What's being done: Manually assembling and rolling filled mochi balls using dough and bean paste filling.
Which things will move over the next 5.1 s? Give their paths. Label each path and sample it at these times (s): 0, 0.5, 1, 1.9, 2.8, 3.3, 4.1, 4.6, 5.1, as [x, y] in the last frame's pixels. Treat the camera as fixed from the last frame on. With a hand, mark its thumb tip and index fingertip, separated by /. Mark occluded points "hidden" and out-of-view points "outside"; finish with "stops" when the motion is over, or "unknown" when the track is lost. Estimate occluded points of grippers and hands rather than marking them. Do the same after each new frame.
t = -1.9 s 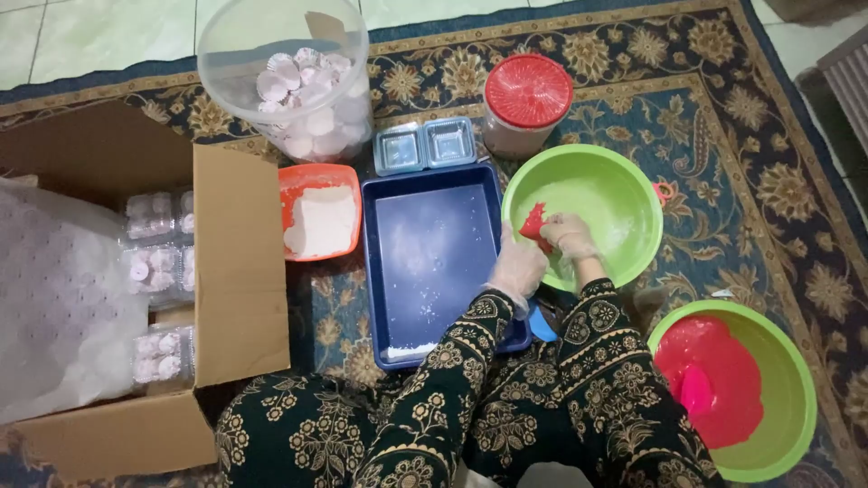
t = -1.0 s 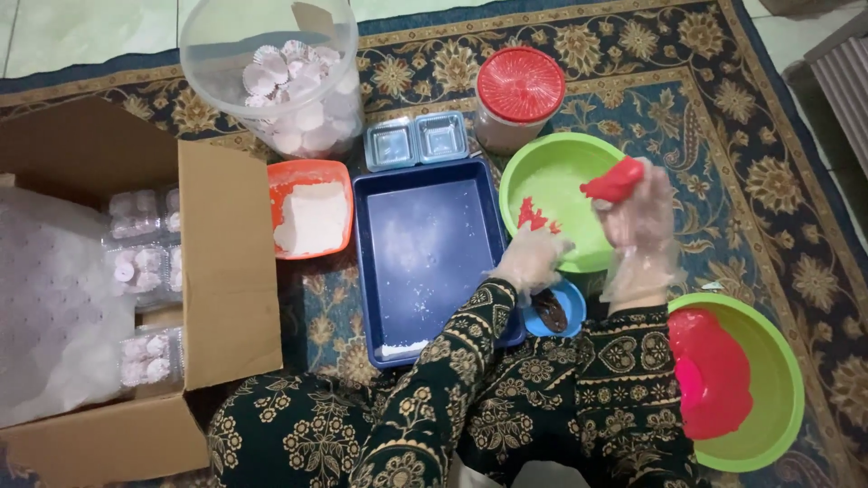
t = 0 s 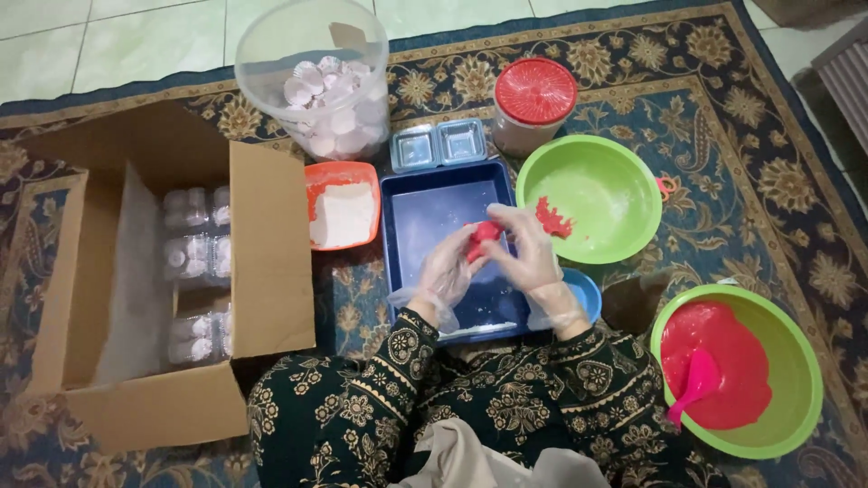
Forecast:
red mochi dough piece: [483, 237] [457, 256] [441, 272] [437, 261] [444, 265] [445, 255] [459, 259] [446, 262] [438, 264]
left hand: [470, 226]/[473, 230] [464, 250]/[463, 249] [446, 271]/[444, 262] [442, 260]/[438, 253] [432, 245]/[441, 251] [446, 248]/[449, 241] [442, 253]/[447, 249] stops
right hand: [478, 245]/[488, 211] [459, 264]/[461, 247] [440, 270]/[446, 261] [439, 275]/[456, 260] [454, 260]/[462, 236] [444, 270]/[455, 250] [486, 242]/[482, 242] [454, 274]/[463, 258] [575, 301]/[584, 298]

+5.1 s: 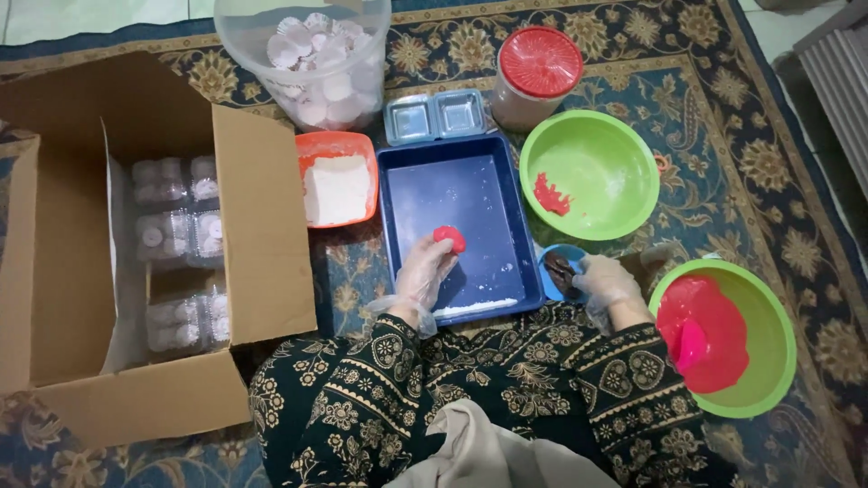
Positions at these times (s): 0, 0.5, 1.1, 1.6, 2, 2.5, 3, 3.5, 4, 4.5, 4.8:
red mochi dough piece: [449, 240] [451, 244] [452, 256] [468, 267] [476, 268] [442, 248] [446, 251] [451, 254] [456, 258] [453, 251] [462, 256]
piping bag of brown filling: [560, 272] [560, 265] [558, 230] [552, 216] [539, 221] [478, 222] stops
left hand: [457, 235]/[453, 230] [454, 239]/[451, 234] [450, 232]/[450, 240] [496, 265]/[499, 245] [495, 263]/[492, 261] [466, 247]/[465, 245] [473, 245]/[479, 240] [479, 247]/[479, 243] [483, 257]/[475, 256] [484, 247]/[478, 242] [487, 254]/[483, 248]
right hand: [571, 276]/[578, 273] [563, 276]/[570, 274] [548, 227]/[544, 234] [555, 194]/[540, 197] [556, 184]/[545, 185] [473, 247]/[461, 223] [468, 254]/[462, 255] [469, 242]/[462, 247] [479, 249]/[480, 262] [476, 249]/[467, 240] [483, 240]/[474, 237]

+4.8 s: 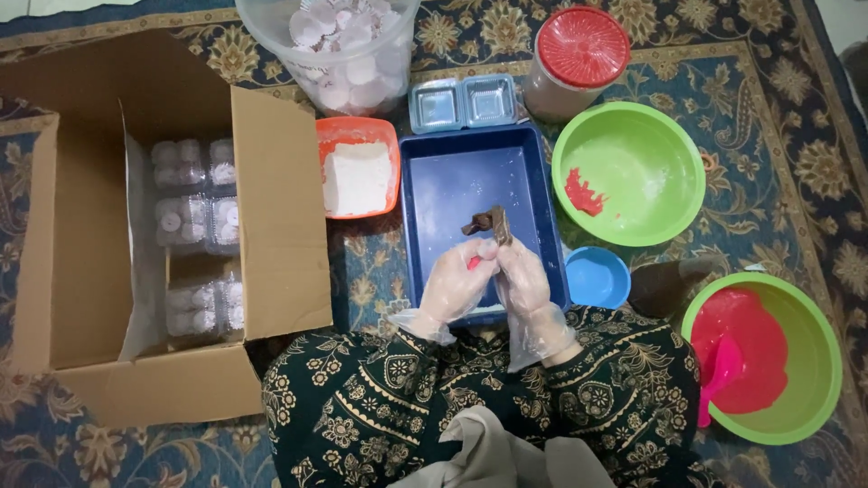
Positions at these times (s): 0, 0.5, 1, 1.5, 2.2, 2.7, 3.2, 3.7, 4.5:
red mochi dough piece: [473, 263] [475, 260] [494, 272] [497, 284] [486, 277] [485, 308] [467, 317] [446, 315] [414, 310]
piping bag of brown filling: [498, 229] [506, 233] [534, 233] [551, 239] [530, 238] [557, 253] [539, 257] [536, 262] [540, 231]
left hand: [501, 263]/[497, 255] [508, 259]/[503, 255] [522, 274]/[516, 268] [521, 283]/[508, 291] [512, 275]/[510, 282] [507, 302]/[488, 311] [491, 306]/[459, 318] [464, 328]/[433, 334] [435, 304]/[409, 308]
right hand: [497, 247]/[488, 244] [503, 247]/[492, 241] [534, 259]/[544, 265] [560, 257]/[562, 270] [533, 259]/[550, 278] [557, 277]/[572, 293] [546, 276]/[557, 284] [541, 281]/[552, 288] [549, 246]/[557, 253]

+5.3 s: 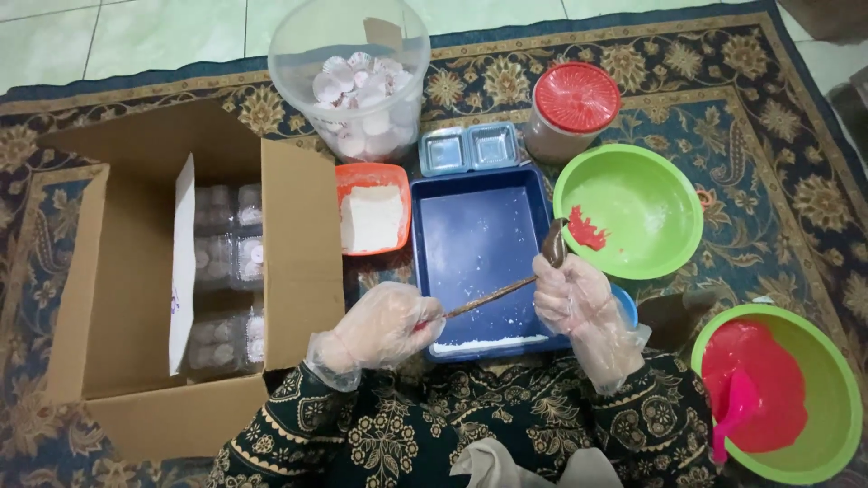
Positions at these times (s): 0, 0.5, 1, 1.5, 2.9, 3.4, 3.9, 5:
red mochi dough piece: [420, 325] [418, 324] [462, 280] [478, 290] [489, 279] [480, 264] [494, 270] [471, 251]
piping bag of brown filling: [551, 253] [558, 252] [573, 228] [551, 240] [527, 267] [529, 263] [541, 259] [518, 262]
left hand: [438, 327]/[421, 326] [434, 324]/[418, 324] [502, 276]/[498, 251] [504, 285]/[504, 291] [483, 252]/[479, 238] [488, 256]/[483, 250] [494, 274]/[495, 260] [485, 264]/[473, 240]
right hand: [561, 259]/[562, 274] [570, 259]/[570, 270] [552, 252]/[564, 260] [535, 249]/[524, 251] [490, 278]/[501, 270] [510, 252]/[503, 258] [516, 252]/[517, 263] [501, 271]/[505, 264]

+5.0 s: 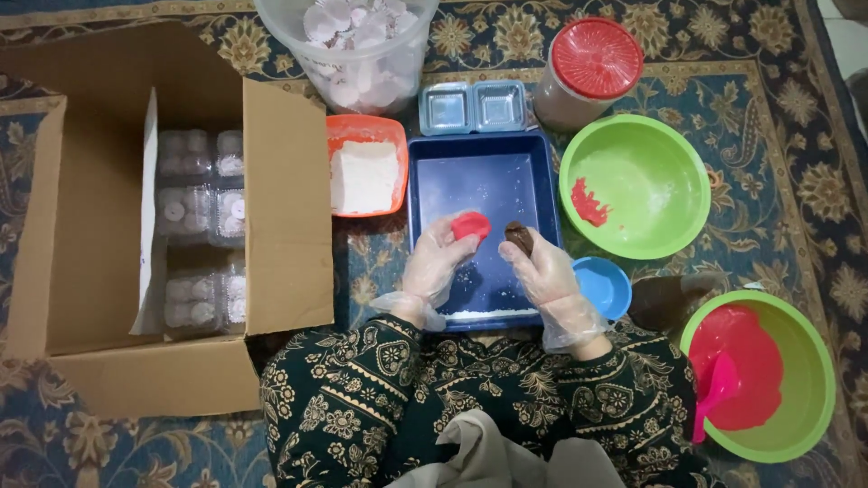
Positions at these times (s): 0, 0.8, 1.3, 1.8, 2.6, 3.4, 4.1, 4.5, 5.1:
red mochi dough piece: [471, 226] [471, 230] [485, 247] [468, 221] [485, 234] [481, 241] [475, 233] [473, 240] [472, 243]
piping bag of brown filling: [519, 240] [509, 250] [523, 242] [541, 228] [501, 250] [512, 243] [609, 268] [589, 285] [581, 279]
left hand: [485, 241]/[472, 214] [475, 228]/[473, 217] [507, 245]/[496, 245] [469, 217]/[474, 211] [482, 224]/[489, 218] [473, 220]/[484, 224] [457, 215]/[468, 216] [456, 222]/[464, 222] [456, 223]/[467, 225]
right hand: [501, 249]/[505, 241] [495, 258]/[497, 259] [481, 247]/[499, 241] [525, 224]/[519, 226] [486, 257]/[488, 261] [505, 249]/[505, 260] [589, 267]/[594, 264] [581, 278]/[586, 275] [575, 282]/[582, 280]

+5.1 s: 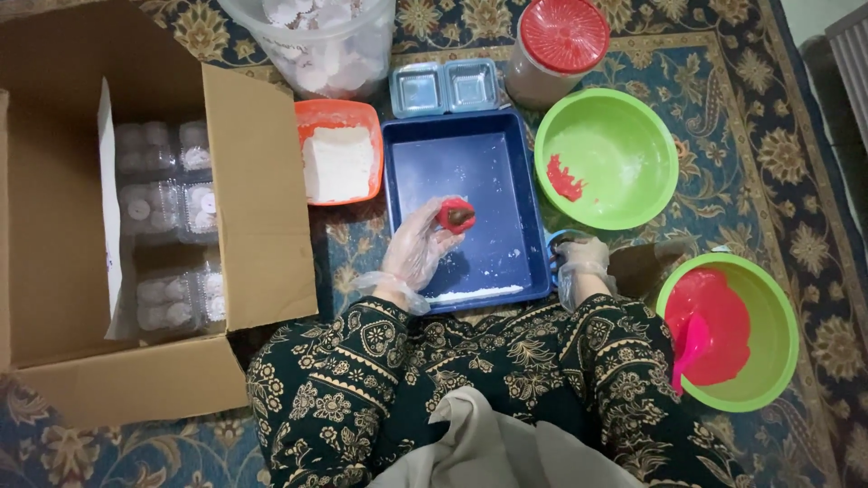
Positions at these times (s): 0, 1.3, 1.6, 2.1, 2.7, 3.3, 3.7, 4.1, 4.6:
red mochi dough piece: [456, 216] [468, 205] [478, 209] [474, 224] [464, 227] [458, 221] [457, 210] [463, 220] [468, 220]
left hand: [438, 196]/[449, 197] [429, 187]/[448, 186] [449, 204]/[482, 196] [434, 194]/[473, 202] [481, 233]/[477, 225] [454, 211]/[459, 209] [466, 210]/[462, 201] [465, 221]/[466, 206] [459, 208]/[469, 210]
right hand: [558, 252]/[565, 250] [509, 198]/[508, 198] [467, 222]/[479, 216] [479, 223]/[486, 211] [467, 228]/[476, 224] [533, 174]/[536, 176] [480, 213]/[479, 196] [466, 217]/[466, 211] [463, 216]/[467, 210]

